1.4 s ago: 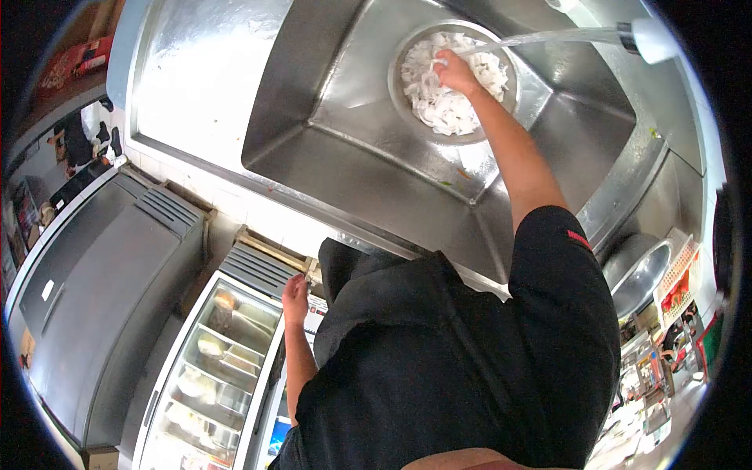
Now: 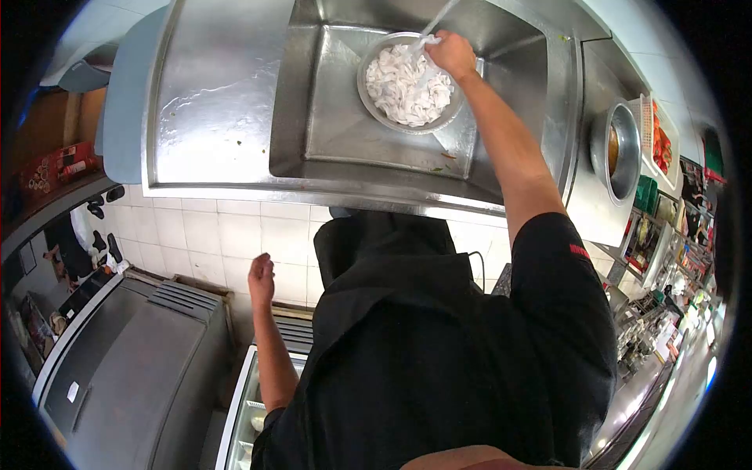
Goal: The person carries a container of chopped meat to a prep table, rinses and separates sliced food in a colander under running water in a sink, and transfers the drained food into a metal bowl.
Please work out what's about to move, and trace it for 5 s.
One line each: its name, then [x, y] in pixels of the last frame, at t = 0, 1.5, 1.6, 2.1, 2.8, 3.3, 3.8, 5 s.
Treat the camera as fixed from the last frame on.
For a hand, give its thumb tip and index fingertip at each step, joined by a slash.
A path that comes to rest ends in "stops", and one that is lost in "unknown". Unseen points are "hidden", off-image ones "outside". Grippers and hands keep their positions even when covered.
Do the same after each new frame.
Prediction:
perforated steel colander: [411, 82] [411, 82] [411, 82] [411, 82] [396, 85] [397, 82] [400, 90] [412, 73]
pile of sliced white food: [409, 85] [394, 87] [394, 87] [393, 85] [392, 86] [394, 87] [398, 88] [407, 75]
left hand: [268, 262]/[268, 255] [337, 109]/[335, 109] [339, 105]/[338, 106] [346, 102]/[343, 103] [356, 107]/[353, 107] [362, 101]/[360, 106] [363, 107]/[360, 109] [324, 99]/[322, 120]
right hand: [427, 45]/[436, 38] [390, 56]/[406, 63] [388, 54]/[401, 59] [402, 64]/[404, 59] [373, 90]/[376, 72] [403, 84]/[398, 72] [443, 75]/[450, 77] [470, 49]/[466, 51]

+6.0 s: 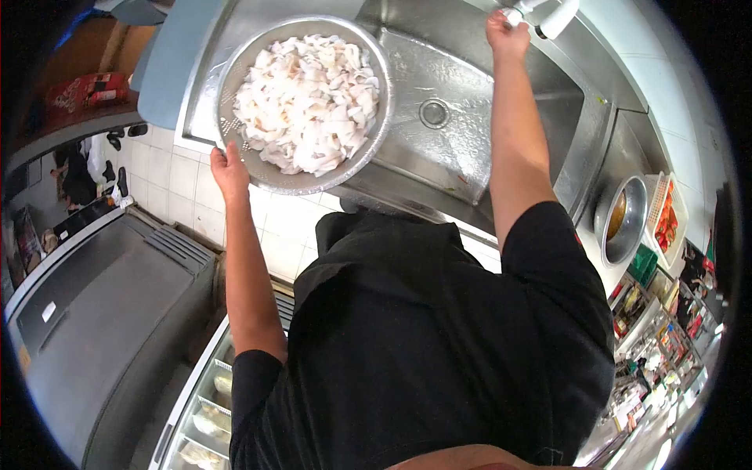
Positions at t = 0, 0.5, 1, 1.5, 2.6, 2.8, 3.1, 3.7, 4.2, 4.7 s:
perforated steel colander: [304, 103] [293, 114] [282, 121] [281, 121] [276, 123] [276, 121] [275, 119] [274, 123] stops
pile of sliced white food: [308, 103] [298, 109] [288, 116] [287, 116] [288, 113] [284, 116] [297, 123] [286, 128] stops
right hand: [524, 25]/[513, 16] [315, 65]/[335, 44] [310, 102]/[338, 62] [316, 129]/[335, 84] [300, 111]/[304, 75] [258, 87]/[266, 53] [257, 130]/[258, 114] [275, 98]/[276, 86] [301, 94]/[302, 83] [293, 85]/[299, 75]

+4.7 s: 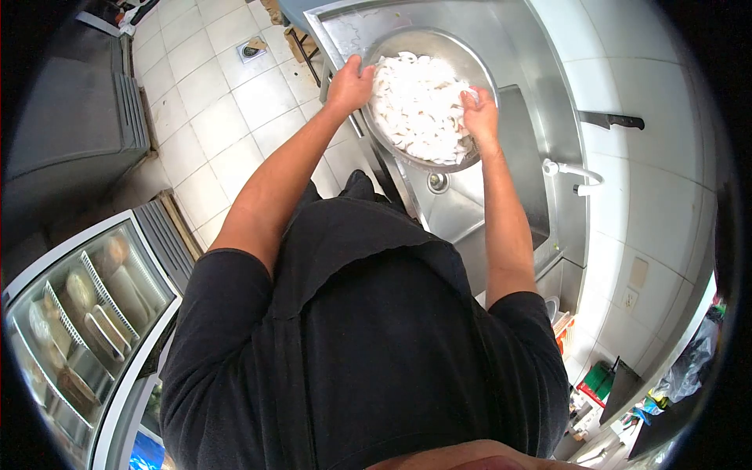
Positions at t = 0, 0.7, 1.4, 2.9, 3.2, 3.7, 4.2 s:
right hand: [464, 94]/[467, 92] [381, 111]/[381, 97] [410, 117]/[404, 98] [422, 124]/[415, 125] [453, 121]/[448, 106] [467, 94]/[468, 84] [428, 85]/[438, 70]

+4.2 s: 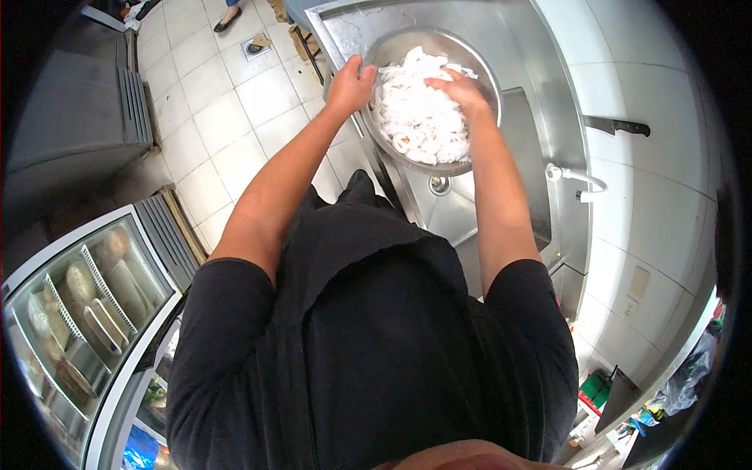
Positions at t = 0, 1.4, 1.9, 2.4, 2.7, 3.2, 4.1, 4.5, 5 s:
perforated steel colander: [430, 101] [429, 102] [432, 102] [432, 102] [431, 101] [431, 101] [440, 104] [458, 114] [486, 120]
pile of sliced white food: [423, 107] [424, 99] [427, 100] [422, 98] [426, 97] [425, 99] [438, 103] [454, 112] [488, 118]
left hand: [373, 69]/[360, 72] [370, 69]/[357, 71] [374, 69]/[362, 70] [373, 68]/[361, 70] [372, 69]/[359, 70] [374, 70]/[362, 71] [387, 63]/[376, 59] [406, 58]/[398, 61] [452, 62]/[447, 64]
right hand: [429, 85]/[441, 71] [440, 94]/[444, 81] [425, 124]/[443, 103] [442, 105]/[449, 86] [419, 113]/[431, 93] [464, 103]/[469, 82] [471, 153]/[472, 144] [480, 167]/[491, 157] [496, 179]/[517, 178]

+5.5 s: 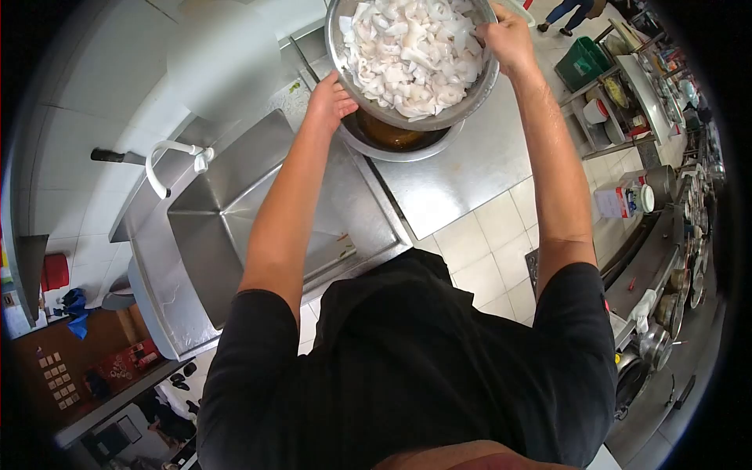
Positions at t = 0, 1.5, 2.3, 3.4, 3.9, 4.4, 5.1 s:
perforated steel colander: [411, 56] [357, 29] [390, 65] [499, 93] [561, 279] [525, 273] [507, 199]
pile of sliced white food: [410, 53] [391, 105] [385, 113] [388, 110] [400, 106] stops
left hand: [336, 71]/[354, 82] [352, 123]/[342, 127] [343, 100]/[331, 88] [348, 107]/[349, 88] [350, 79]/[353, 62] [337, 68]/[339, 64] [348, 78]/[342, 59]
right hand: [482, 18]/[465, 3] [469, 36]/outside [496, 104]/[471, 54] [560, 169]/[576, 154] [548, 324]/[551, 321] [530, 312]/[530, 311] [519, 213]/[526, 211]

